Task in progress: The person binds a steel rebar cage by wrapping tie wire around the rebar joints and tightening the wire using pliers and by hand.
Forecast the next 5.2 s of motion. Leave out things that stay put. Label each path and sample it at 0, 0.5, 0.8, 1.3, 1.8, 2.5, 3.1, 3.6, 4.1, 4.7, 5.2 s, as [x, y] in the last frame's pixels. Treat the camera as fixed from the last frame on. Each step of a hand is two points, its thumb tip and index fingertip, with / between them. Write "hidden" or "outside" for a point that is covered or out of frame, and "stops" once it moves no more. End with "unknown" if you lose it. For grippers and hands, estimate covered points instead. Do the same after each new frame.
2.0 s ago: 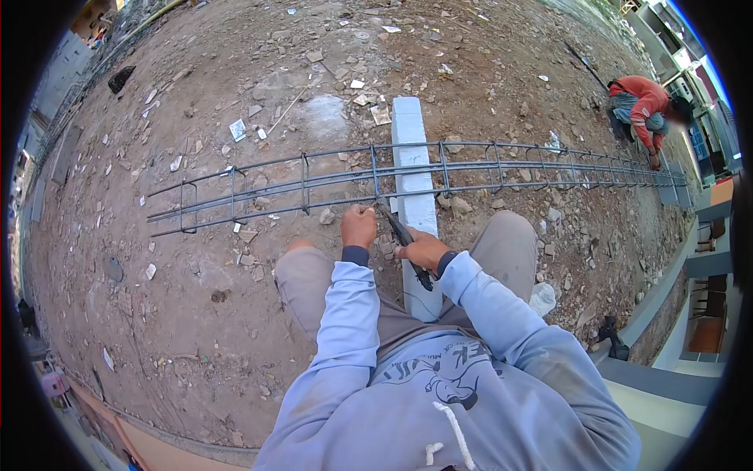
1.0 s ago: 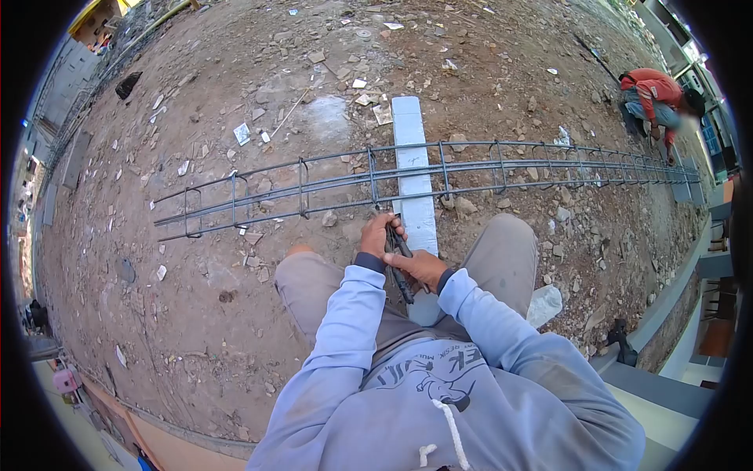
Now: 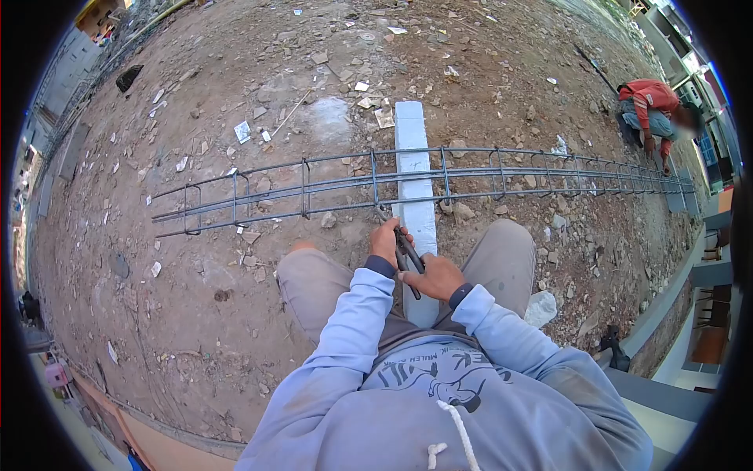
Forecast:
dark steel pliers: [406, 254] [406, 255] [404, 258] [403, 261] [402, 252] [412, 248] [396, 261] [408, 277] [396, 255] [408, 255] [400, 251]
left hand: [395, 218]/[400, 226] [393, 210]/[397, 231] [392, 212]/[381, 232] [398, 215]/[373, 233] [388, 213]/[398, 222] [396, 205]/[402, 224] [388, 218]/[401, 219] [399, 230]/[397, 238] [386, 222]/[395, 234] [392, 215]/[400, 231] [385, 213]/[398, 226]
right hand: [406, 279]/[428, 265] [404, 275]/[407, 280] [396, 276]/[397, 285] [391, 277]/[396, 288] [398, 261]/[396, 284] [413, 268]/[430, 265] [402, 261]/[394, 281] [400, 278]/[406, 278] [390, 273]/[392, 284] [405, 275]/[420, 267] [397, 269]/[396, 284]

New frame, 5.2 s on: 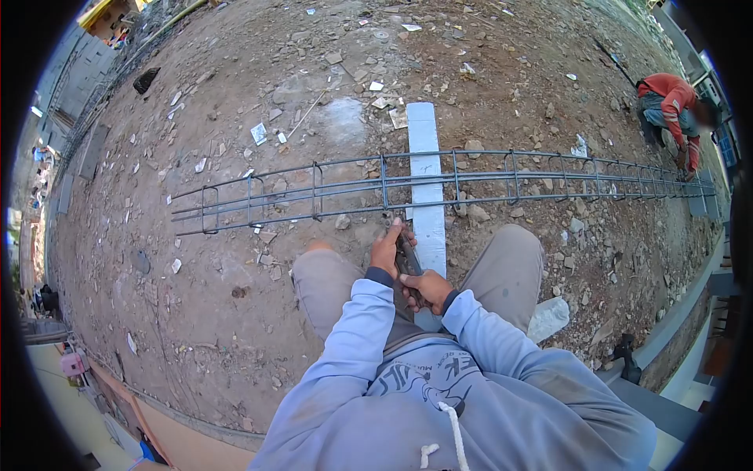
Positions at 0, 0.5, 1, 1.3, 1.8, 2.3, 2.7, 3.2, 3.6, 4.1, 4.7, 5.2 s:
dark steel pliers: [406, 258] [411, 265] [403, 254] [395, 253] [477, 198] [566, 177] [579, 179] stops
thin tie wire: hidden hidden [381, 236] [372, 232] [431, 217] [445, 221] [470, 230] [471, 217] [466, 230] [461, 205] stops
left hand: [393, 219]/[407, 231] [395, 221]/[401, 236] [384, 234]/[381, 238] [376, 232]/[379, 233] [423, 206]/[428, 210] [432, 207]/[435, 212] [458, 209]/[461, 214] [464, 202]/[466, 209] [459, 209]/[458, 212] [460, 201]/[454, 198] [459, 201]/[455, 193] [461, 202]/[463, 194]
right hand: [403, 274]/[403, 289] [403, 285]/[415, 279] [405, 280]/[405, 261] [399, 278]/[397, 255] [479, 219]/[476, 204] [562, 190]/[567, 188] [521, 188]/[522, 181] [479, 231]/[477, 223] [477, 244]/[476, 238] [467, 210]/[465, 205] [461, 205]/[457, 197] [461, 207]/[460, 205]

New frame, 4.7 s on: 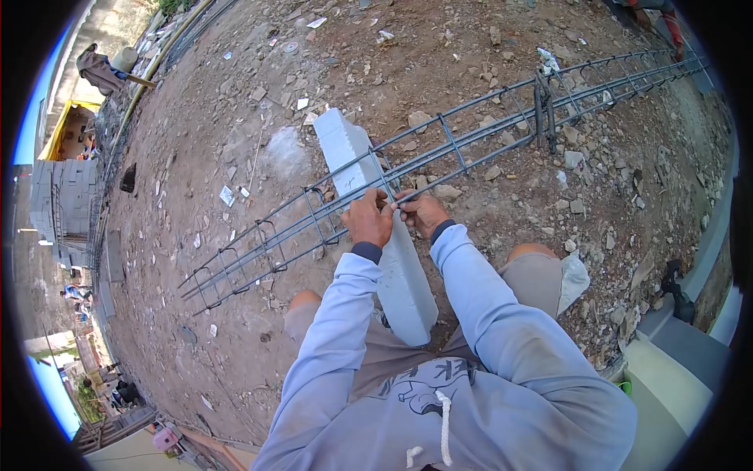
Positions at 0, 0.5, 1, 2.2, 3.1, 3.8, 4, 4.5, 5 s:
left hand: [392, 206]/[384, 199] [395, 206]/[394, 196] [388, 205]/[390, 196] [390, 218]/[383, 200] [391, 206]/[382, 194] [388, 189]/[378, 188] [388, 180]/[384, 188] [372, 190]/[378, 191] [386, 201]/[386, 194]
right hand: [402, 205]/[397, 197] [402, 208]/[403, 205] [399, 208]/[406, 206] stops

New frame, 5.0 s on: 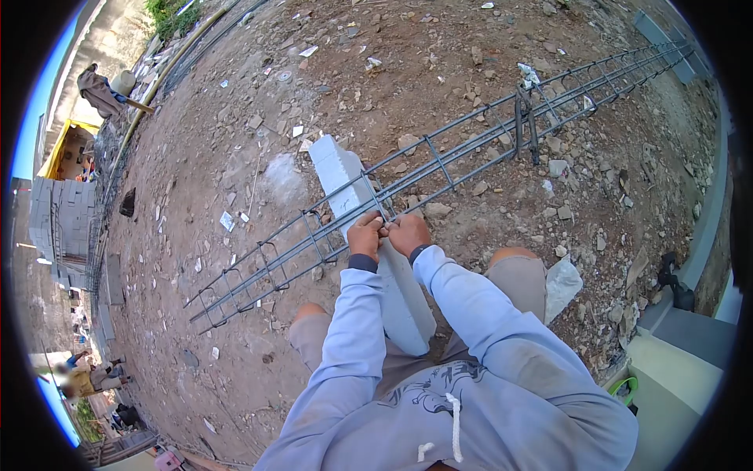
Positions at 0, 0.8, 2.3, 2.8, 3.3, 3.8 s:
dark steel pliers: [525, 122] [525, 122] [522, 117] [518, 126] [422, 237] [420, 238]
thin tie wire: [385, 225] [392, 236] [385, 231] [383, 230] [392, 238] [397, 236]
left hand: [379, 219]/[379, 213] [380, 236]/[388, 225] [376, 231]/[385, 222] [374, 227]/[380, 221] [402, 248]/[387, 237] [402, 252]/[402, 236]
right hand: [388, 227]/[396, 229] [398, 242]/[401, 241] [511, 133]/[536, 130] [517, 141]/[510, 139] [422, 258]/[429, 248] [441, 257]/[442, 225]

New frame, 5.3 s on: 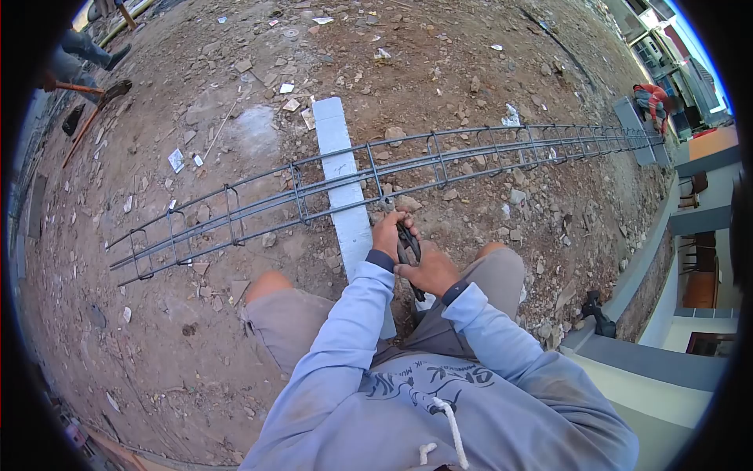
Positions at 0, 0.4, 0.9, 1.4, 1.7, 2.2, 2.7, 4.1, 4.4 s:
dark steel pliers: [408, 250] [408, 259] [403, 258] [414, 262] [411, 260] [405, 254] [386, 254] [336, 252] [347, 226]
left hand: [401, 213]/[407, 210] [402, 211]/[397, 222] [397, 215]/[409, 215] [399, 209]/[401, 225] [406, 207]/[389, 223] [395, 208]/[396, 221] [369, 227]/[373, 230] [321, 212]/[340, 216] [332, 194]/[346, 194]
right hand: [402, 267]/[423, 249] [403, 275]/[402, 279] [401, 263]/[396, 283] [408, 276]/[413, 276] [404, 274]/[404, 281] [392, 274]/[396, 283] [377, 276]/[384, 285] [486, 292]/[519, 306] [512, 304]/[545, 309]

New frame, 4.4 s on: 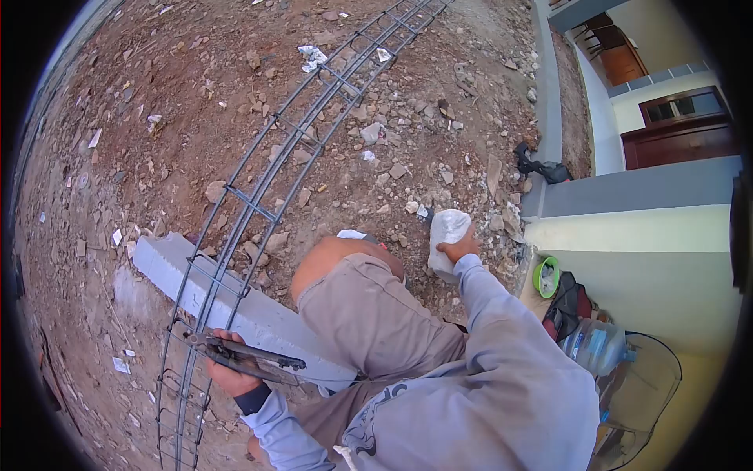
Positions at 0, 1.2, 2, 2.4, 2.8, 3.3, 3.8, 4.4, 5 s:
dark steel pliers: [239, 354] [264, 284] [344, 298] [411, 287] [440, 274] [439, 256] [503, 87] [367, 67] [373, 60]
thin tie wire: hidden [345, 259] [385, 267] [367, 268] [347, 270] [311, 272] [394, 178] [329, 187] [318, 213]
left hand: [206, 345]/[213, 332] [237, 302]/[236, 284] [286, 325]/[286, 298] [312, 288]/[307, 273] [310, 294]/[308, 282] [295, 290]/[296, 276] [356, 161]/[358, 160] [306, 189]/[310, 189] [309, 211]/[308, 212]
right hand: [441, 248]/[478, 224] [438, 205]/[444, 196] [415, 131]/[386, 123] [408, 291]/[325, 261] [365, 276]/[330, 285] [369, 243]/[340, 248] [441, 46]/[423, 56] [356, 74]/[357, 61] [331, 218]/[323, 216]

